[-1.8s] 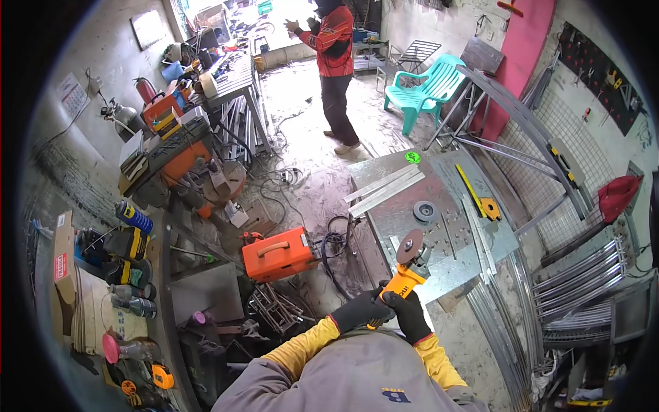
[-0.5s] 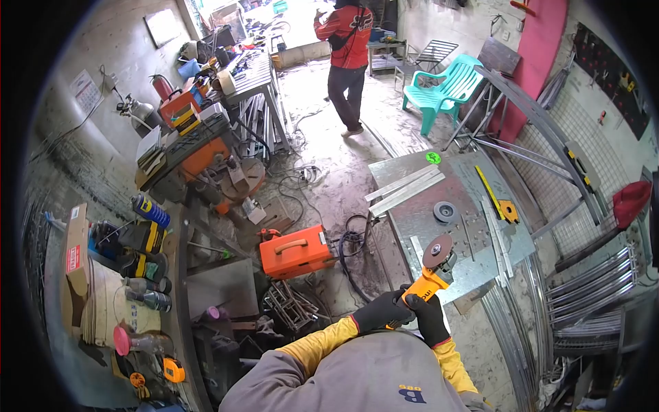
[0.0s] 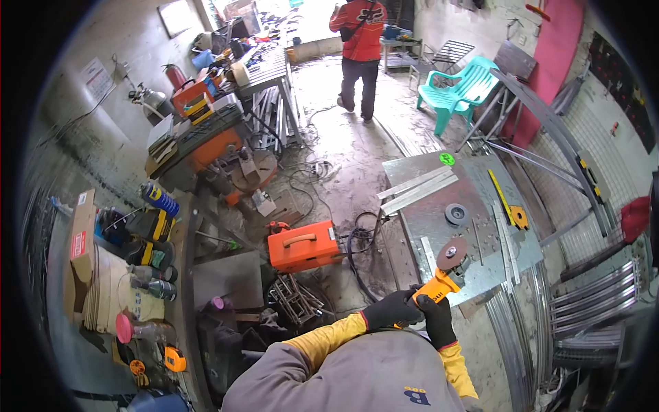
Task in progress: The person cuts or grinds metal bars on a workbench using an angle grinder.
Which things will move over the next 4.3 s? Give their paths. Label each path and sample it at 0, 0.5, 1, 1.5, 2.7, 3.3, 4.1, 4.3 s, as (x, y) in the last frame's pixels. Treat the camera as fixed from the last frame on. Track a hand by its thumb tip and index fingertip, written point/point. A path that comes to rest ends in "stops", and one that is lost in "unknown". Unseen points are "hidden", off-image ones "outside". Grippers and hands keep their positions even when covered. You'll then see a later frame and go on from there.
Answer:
yellow angle grinder: (439, 285) (437, 284) (438, 285) (437, 286) (457, 278) (414, 275) (358, 264) (354, 270)
left hand: (421, 316)/(426, 303) (419, 317)/(424, 304) (420, 316)/(425, 303) (421, 316)/(426, 304) (425, 317)/(430, 287) (412, 300)/(408, 276) (363, 287)/(356, 276) (360, 300)/(357, 290)
right hand: (422, 298)/(417, 289) (421, 297)/(416, 288) (422, 297)/(417, 289) (423, 298)/(418, 289) (448, 282)/(442, 279) (414, 298)/(411, 292) (489, 336)/(492, 328) (489, 330)/(487, 326)

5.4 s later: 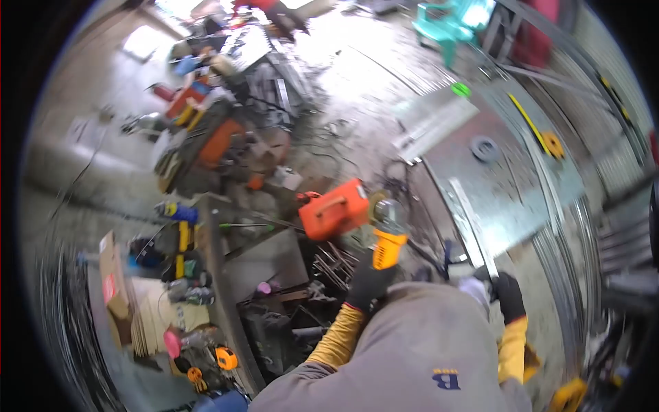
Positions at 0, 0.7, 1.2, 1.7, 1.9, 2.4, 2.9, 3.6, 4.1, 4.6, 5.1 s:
yellow angle grinder: (388, 244) (403, 249) (424, 267) (430, 274) (434, 275) (436, 278) stops
flat metal bar: (474, 224) (472, 215) (496, 227) (494, 223) (489, 225) (485, 226) (482, 226) (480, 225) (476, 224) stops
left hand: (397, 263)/(386, 253) (407, 271)/(396, 251) (416, 287)/(417, 260) (421, 291)/(424, 264) (425, 293)/(428, 266) (427, 294)/(429, 268) stops
right hand: (495, 276)/(488, 279) (477, 272)/(471, 272) (471, 274)/(465, 277) (474, 272)/(468, 272) stops

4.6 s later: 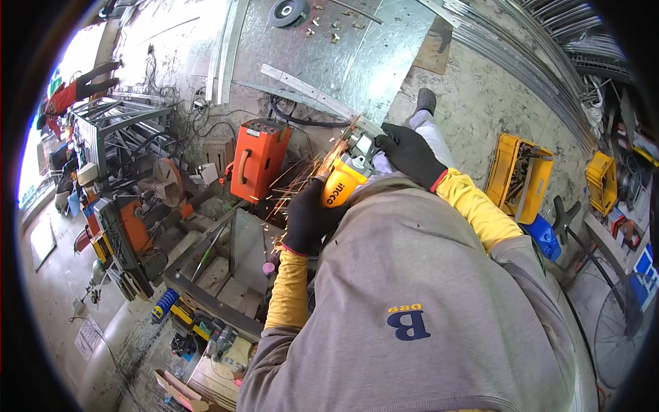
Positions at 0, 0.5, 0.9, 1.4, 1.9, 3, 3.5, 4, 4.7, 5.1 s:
yellow angle grinder: (346, 177) (346, 176) (346, 176) (348, 174) (349, 174) (346, 176) (271, 199) (266, 206) (260, 209) (268, 218)
flat metal bar: (324, 99) (324, 100) (324, 100) (324, 99) (324, 100) (324, 99) (334, 98) (330, 93) outside outside
left hand: (349, 203)/(331, 176) (348, 203)/(330, 175) (350, 203)/(333, 180) (350, 204)/(331, 179) (352, 202)/(333, 178) (351, 204)/(334, 181) (298, 217)/(293, 212) (302, 222)/(294, 219) (292, 220)/(289, 219) (302, 227)/(300, 226)
right hand: (377, 140)/(378, 133) (379, 140)/(378, 133) (378, 140)/(379, 136) (379, 139)/(380, 135) (378, 140)/(379, 134) (378, 140)/(380, 135) (444, 88)/(422, 102) (390, 124)/(388, 124) outside/(435, 4) (400, 14)/(399, 7)

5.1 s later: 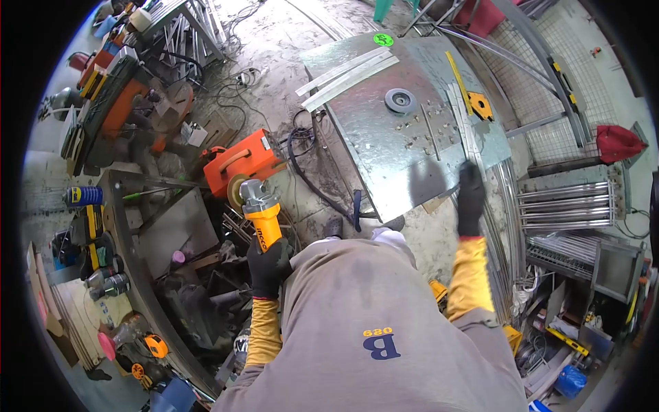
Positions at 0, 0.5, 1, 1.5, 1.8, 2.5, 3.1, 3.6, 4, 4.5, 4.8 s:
yellow angle grinder: (264, 218) (257, 240) (242, 274) (245, 239) (256, 192) (319, 230) (322, 234) (319, 231) (316, 230) stops
flat metal bar: (353, 82) (353, 82) (355, 82) (389, 170) (398, 190) (384, 207) (387, 215) (388, 214) (390, 215) stops
left hand: (285, 246)/(284, 245) (275, 260)/(267, 256) (263, 288)/(256, 288) (257, 259)/(254, 254) (263, 222)/(264, 214) (313, 254)/(313, 230) (321, 257)/(317, 227) (320, 254)/(314, 232) stops
right hand: (462, 168)/(462, 163) (329, 149)/(322, 161) (317, 105)/(314, 113) (398, 230)/(392, 232) (424, 219)/(410, 222) (396, 239)/(390, 244) (393, 226)/(387, 224) (402, 219)/(388, 225) (404, 218)/(387, 223) (404, 223)/(387, 228) (400, 224)/(384, 230)

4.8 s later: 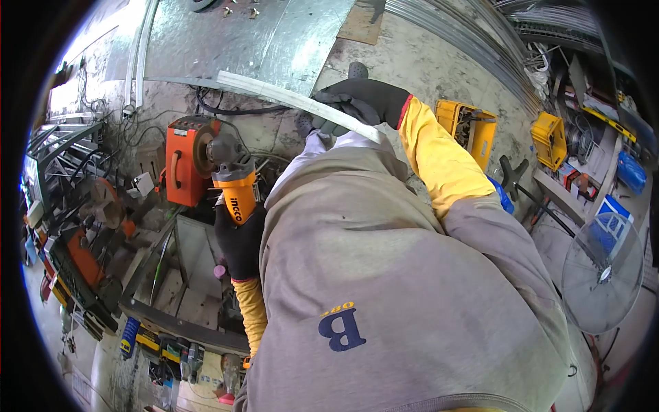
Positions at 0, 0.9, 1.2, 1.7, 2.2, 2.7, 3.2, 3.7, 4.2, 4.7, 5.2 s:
yellow angle grinder: (236, 187) (236, 192) (237, 191) (241, 190) (245, 186) (260, 171) (261, 169) (238, 183) (218, 191) stops
flat metal bar: (304, 101) (300, 100) (301, 100) (301, 99) (293, 97) (287, 102) (287, 103) (310, 44) outside outside outside
left hand: (258, 207)/(243, 196) (259, 209)/(242, 197) (260, 209)/(244, 198) (261, 211)/(240, 194) (263, 208)/(240, 189) (273, 198)/(245, 171) (275, 198)/(247, 169) (259, 203)/(233, 182) (240, 204)/(216, 189) (237, 201)/(212, 189) (240, 197)/(215, 190)
right hand: (320, 95)/(313, 114) (321, 98)/(313, 110) (321, 100)/(313, 108) (313, 88)/(307, 108) (309, 109)/(310, 115) (309, 109)/(313, 113) (311, 114)/(309, 109) (316, 79)/(305, 74) (297, 17)/(285, 12) (279, 4)/outside (290, 27)/(279, 28)

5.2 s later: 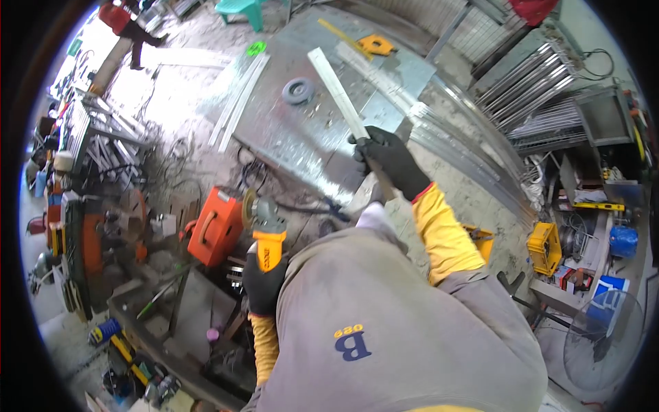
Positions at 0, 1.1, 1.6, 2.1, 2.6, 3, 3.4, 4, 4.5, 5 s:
yellow angle grinder: (269, 242) (309, 243) (310, 243) (310, 243) (311, 242) (310, 243) (311, 241) (312, 239) stops
flat metal bar: (350, 118) (331, 198) stops
left hand: (285, 257)/(266, 245) (312, 266)/(295, 240) (314, 265)/(297, 239) (314, 265)/(296, 238) (315, 264)/(298, 238) (313, 265)/(296, 239) (314, 263)/(296, 237) stops
right hand: (359, 146)/(350, 144) (347, 209)/(351, 218) (348, 209)/(350, 219) (348, 210)/(349, 219) (346, 211)/(348, 219) (348, 211)/(348, 219) (347, 212)/(347, 210) stops

